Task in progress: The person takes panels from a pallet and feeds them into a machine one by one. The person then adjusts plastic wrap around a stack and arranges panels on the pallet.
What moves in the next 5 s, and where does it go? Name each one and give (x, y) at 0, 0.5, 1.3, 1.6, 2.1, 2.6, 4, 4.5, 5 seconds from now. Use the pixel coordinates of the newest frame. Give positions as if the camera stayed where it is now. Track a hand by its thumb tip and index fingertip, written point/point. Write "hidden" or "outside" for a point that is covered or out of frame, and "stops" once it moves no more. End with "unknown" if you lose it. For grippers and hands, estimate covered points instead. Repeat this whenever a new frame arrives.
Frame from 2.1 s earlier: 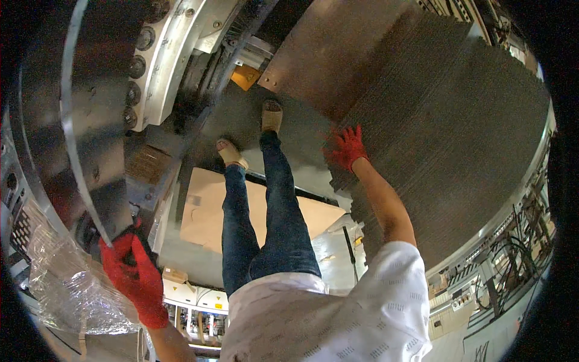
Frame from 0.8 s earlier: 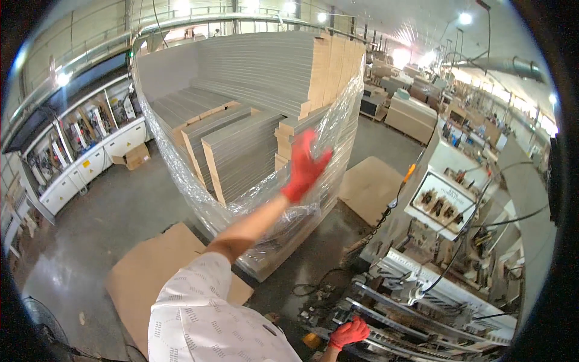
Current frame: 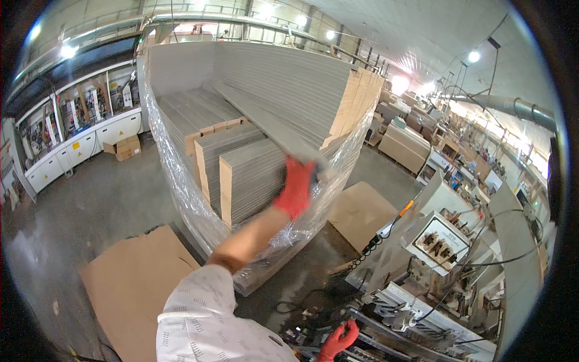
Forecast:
long narrow grey panel: (270, 125) (357, 289) (363, 312) (366, 315) (365, 313) (407, 314) (407, 314) (390, 345) outside
left hand: (321, 173)/(315, 160) (307, 227)/(320, 219) (281, 250)/(283, 247) (278, 252)/(281, 248) (289, 256)/(289, 246) (355, 355)/outside (324, 290)/(345, 275) (291, 278)/(309, 272) outside
right hand: (343, 326)/(351, 322) (383, 341)/(391, 332) (386, 328)/(388, 333) (386, 333)/(388, 336) (390, 346)/(399, 343) (390, 333)/(410, 316) outside (311, 346)/(317, 342) outside

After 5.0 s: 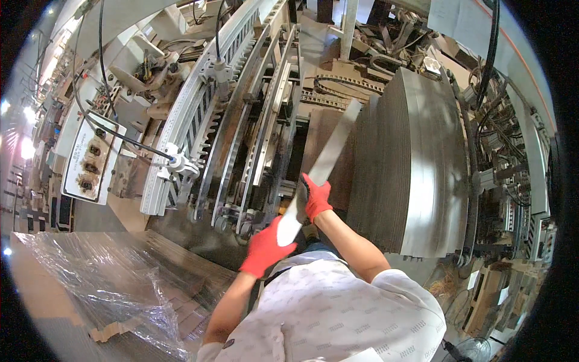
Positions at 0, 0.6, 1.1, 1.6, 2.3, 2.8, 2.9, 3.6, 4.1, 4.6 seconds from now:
long narrow grey panel: (321, 170) (374, 162) hidden hidden hidden hidden hidden hidden hidden hidden
long narrow grey panel: hidden hidden hidden outside outside (130, 346) (140, 332) (194, 193) (194, 189) (199, 177)
left hand: (295, 246)/(280, 218) (267, 246)/(258, 229) (168, 301)/(153, 301) (91, 325)/(78, 331) (93, 339)/(83, 330) (146, 334)/(123, 317) (157, 324)/(136, 307) (195, 276)/(177, 275) (194, 266)/(178, 264) (191, 265)/(176, 262)
right hand: (305, 175)/(319, 174) (363, 191)/(382, 182) (294, 202)/(295, 187) (227, 225)/(217, 219) (229, 223)/(222, 216) (182, 286)/(165, 270) (185, 241)/(179, 236) (220, 144)/(225, 133) (229, 135)/(229, 132) (247, 169)/(247, 159)

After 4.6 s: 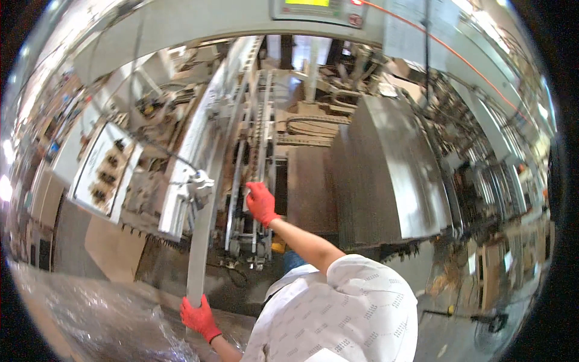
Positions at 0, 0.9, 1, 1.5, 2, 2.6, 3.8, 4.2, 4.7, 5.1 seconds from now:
long narrow grey panel: (205, 206) (201, 199) (202, 200) (202, 205) (204, 213) (241, 204) hidden hidden hidden hidden
left hand: (204, 298)/(186, 298) (194, 297)/(176, 302) (195, 297)/(176, 301) (202, 299)/(182, 301) (202, 303)/(184, 300) (256, 312)/(232, 299) (221, 285)/(204, 273) unknown
right hand: (251, 195)/(250, 185) (248, 205)/(248, 197) (248, 205)/(248, 196) (251, 207)/(249, 197) (244, 225)/(244, 214) (241, 241)/(241, 246) (336, 207)/(341, 199) (254, 236)/(247, 225) (242, 244)/(236, 238) (228, 276)/(212, 267)

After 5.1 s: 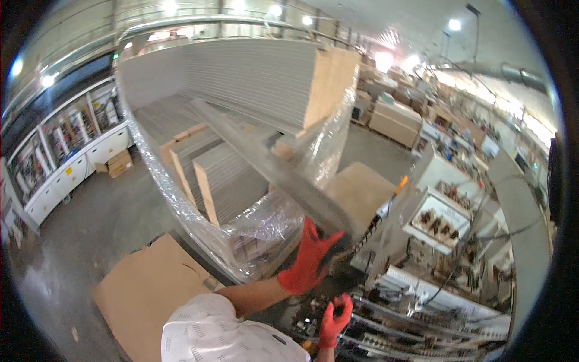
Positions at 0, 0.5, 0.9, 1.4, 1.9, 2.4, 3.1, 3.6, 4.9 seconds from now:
long narrow grey panel: (267, 163) (370, 304) (374, 306) (376, 301) (376, 300) (371, 298) (375, 299) (376, 302) outside
left hand: (325, 226)/(323, 201) (271, 214)/(282, 203) (272, 242)/(274, 236) (278, 243)/(280, 240) (284, 247)/(284, 239) (294, 264)/(300, 246) (297, 266)/(308, 255) (300, 266)/(309, 258) (288, 323)/(311, 313)
right hand: (331, 308)/(344, 297) (408, 345)/(408, 335) (399, 320)/(404, 325) (397, 317)/(401, 319) (399, 322)/(401, 320) (364, 334)/(371, 330) (366, 336)/(368, 332) (363, 335)/(368, 331) (348, 358)/(343, 356)

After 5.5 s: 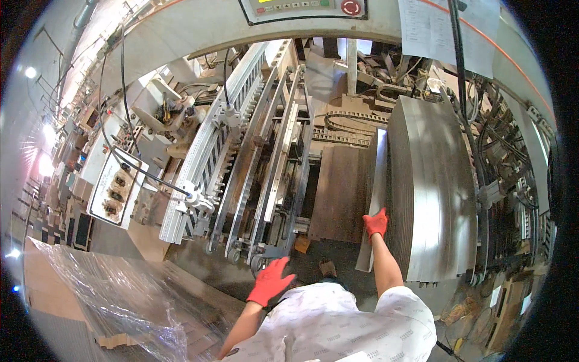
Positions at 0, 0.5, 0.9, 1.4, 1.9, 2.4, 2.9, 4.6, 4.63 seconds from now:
long narrow grey panel: hidden outside outside outside outside (136, 355) (170, 315) (211, 234) (210, 235)
left hand: (294, 277)/(287, 259) (120, 293)/(110, 294) (88, 316)/(84, 326) (100, 336)/(99, 342) (98, 356)/(93, 351) (132, 358)/(123, 346) outside/(135, 352) (207, 310)/(197, 316) (205, 310)/(196, 316)
right hand: (365, 217)/(384, 208) (304, 232)/(307, 219) (260, 252)/(254, 238) (259, 257)/(254, 244) (256, 269)/(247, 262) (178, 351)/(148, 314) (259, 189)/(247, 189) (243, 176)/(237, 170) (243, 175)/(237, 170)

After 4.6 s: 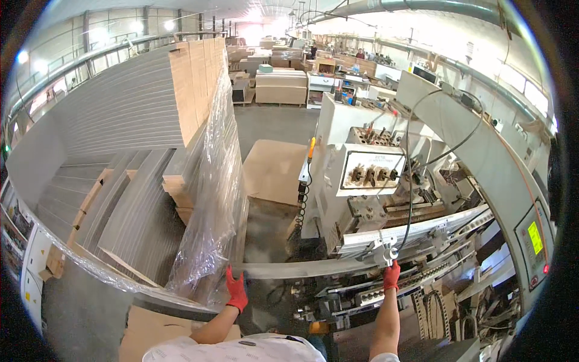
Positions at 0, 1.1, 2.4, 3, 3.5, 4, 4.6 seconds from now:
long narrow grey panel: (339, 266) (345, 265) (347, 265) (401, 332) outside hidden hidden
left hand: (243, 276)/(230, 266) (256, 278)/(255, 263) (261, 279)/(266, 265) (319, 343)/(332, 322) (328, 356)/(342, 344) (306, 339)/(308, 325) (305, 338)/(304, 323)
right hand: (389, 265)/(391, 258) (372, 290)/(374, 286) (323, 290)/(322, 287) (387, 327)/(385, 330) outside (373, 341)/(391, 339) (357, 334)/(372, 327)

